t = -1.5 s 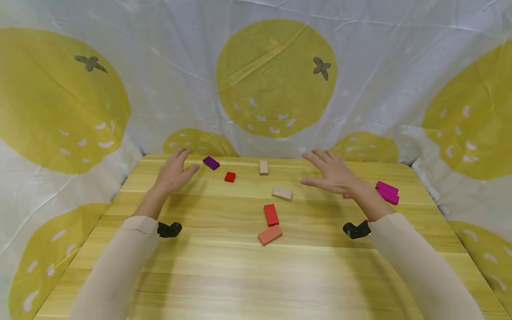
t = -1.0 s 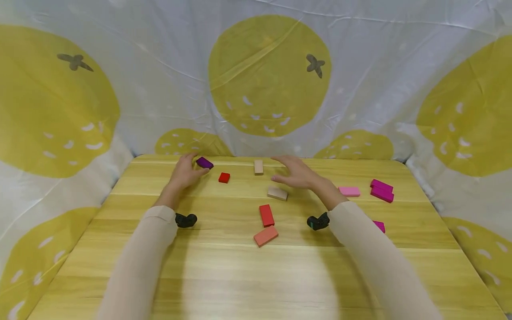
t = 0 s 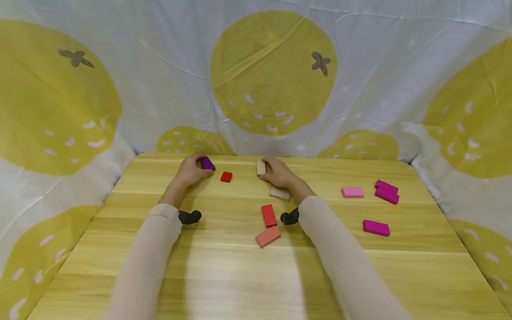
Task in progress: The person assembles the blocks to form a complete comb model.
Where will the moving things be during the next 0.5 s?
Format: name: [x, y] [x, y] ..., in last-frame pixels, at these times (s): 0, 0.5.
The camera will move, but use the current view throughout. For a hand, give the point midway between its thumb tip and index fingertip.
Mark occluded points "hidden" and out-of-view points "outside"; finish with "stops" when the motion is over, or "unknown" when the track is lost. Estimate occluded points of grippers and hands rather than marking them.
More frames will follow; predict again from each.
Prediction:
purple block: [207, 164] [232, 171]
left hand: [204, 164] [228, 172]

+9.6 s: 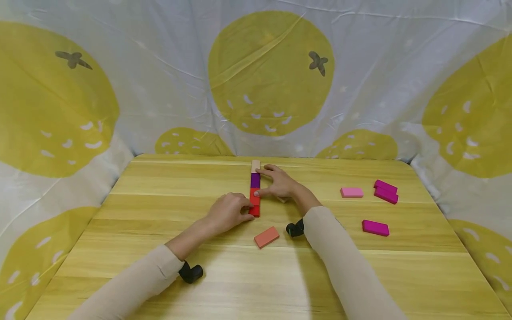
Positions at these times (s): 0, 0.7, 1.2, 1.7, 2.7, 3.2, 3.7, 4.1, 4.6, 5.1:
salmon orange block: [266, 236] [266, 236] [266, 236] [266, 236] [268, 237] [259, 235] [256, 234] [254, 232] stops
left hand: [249, 214] [250, 214] [248, 206] [252, 192] stops
right hand: [250, 181] [251, 181] [252, 177] [267, 180] [264, 239] [255, 235] [253, 241] [251, 242] [251, 241] [251, 238]

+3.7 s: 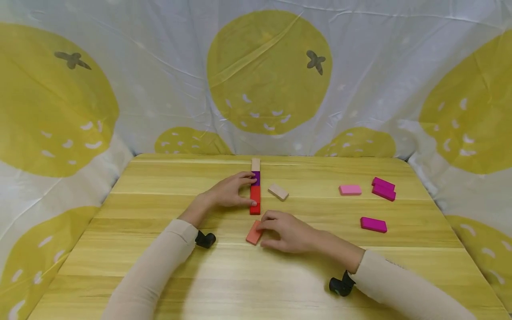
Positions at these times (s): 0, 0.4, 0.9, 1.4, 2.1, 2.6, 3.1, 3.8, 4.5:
right hand: [252, 239] [250, 240] [250, 238] [251, 236] [251, 232] [251, 231] [254, 225] [271, 192] [275, 197]

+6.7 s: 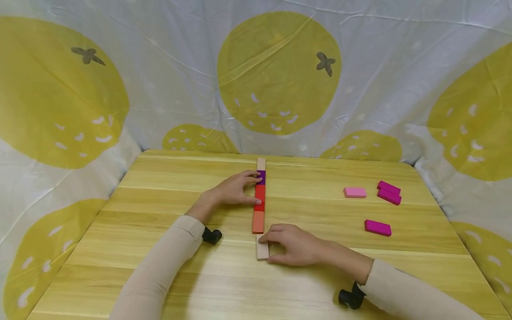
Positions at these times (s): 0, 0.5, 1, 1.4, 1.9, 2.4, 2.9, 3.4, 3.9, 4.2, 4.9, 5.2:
magenta block: [378, 228] [378, 228] [378, 228] [378, 228] [378, 228] [378, 228] [378, 228] [378, 228] [378, 228] [379, 227] [360, 200] [343, 187]
right hand: [258, 254] [253, 254] [252, 252] [252, 252] [257, 248] [285, 228] [318, 216] [346, 218] [370, 226] [372, 228] [354, 202] [337, 190]

